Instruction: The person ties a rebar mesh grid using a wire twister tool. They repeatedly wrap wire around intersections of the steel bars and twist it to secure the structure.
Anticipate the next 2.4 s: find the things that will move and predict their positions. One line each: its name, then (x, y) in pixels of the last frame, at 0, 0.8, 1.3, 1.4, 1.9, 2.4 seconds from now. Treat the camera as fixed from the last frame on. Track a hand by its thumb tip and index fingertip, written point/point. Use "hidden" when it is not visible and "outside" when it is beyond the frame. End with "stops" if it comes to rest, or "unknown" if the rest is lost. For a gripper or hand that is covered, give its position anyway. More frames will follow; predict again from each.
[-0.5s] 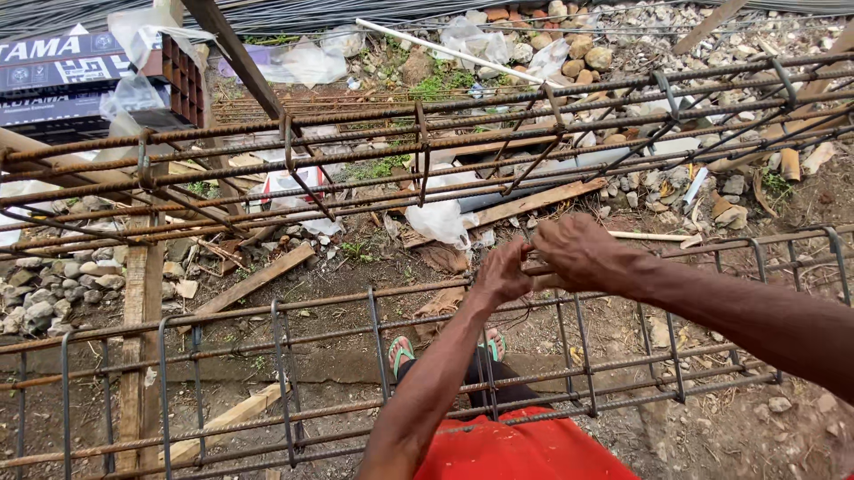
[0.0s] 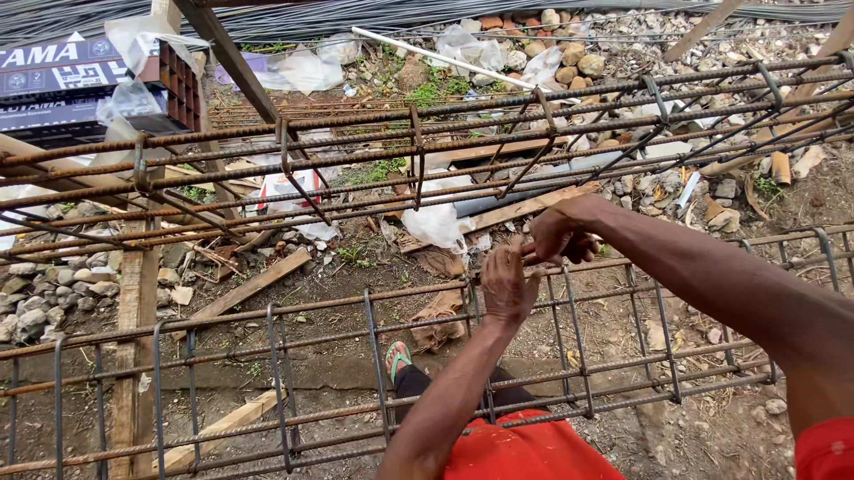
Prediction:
red-handled wire twisting pliers: (534, 256) (518, 242) (525, 263) (533, 286) (530, 356) (552, 322)
left hand: (537, 268)/(522, 238) (518, 277)/(523, 253) (512, 261)/(515, 251) (526, 293)/(532, 279) (511, 336)/(530, 328) (543, 311)/(541, 304)
right hand: (561, 261)/(554, 258) (550, 240)/(528, 226) (531, 271)/(543, 275) (540, 289)/(557, 306) (523, 347)/(526, 350) (546, 306)/(550, 327)

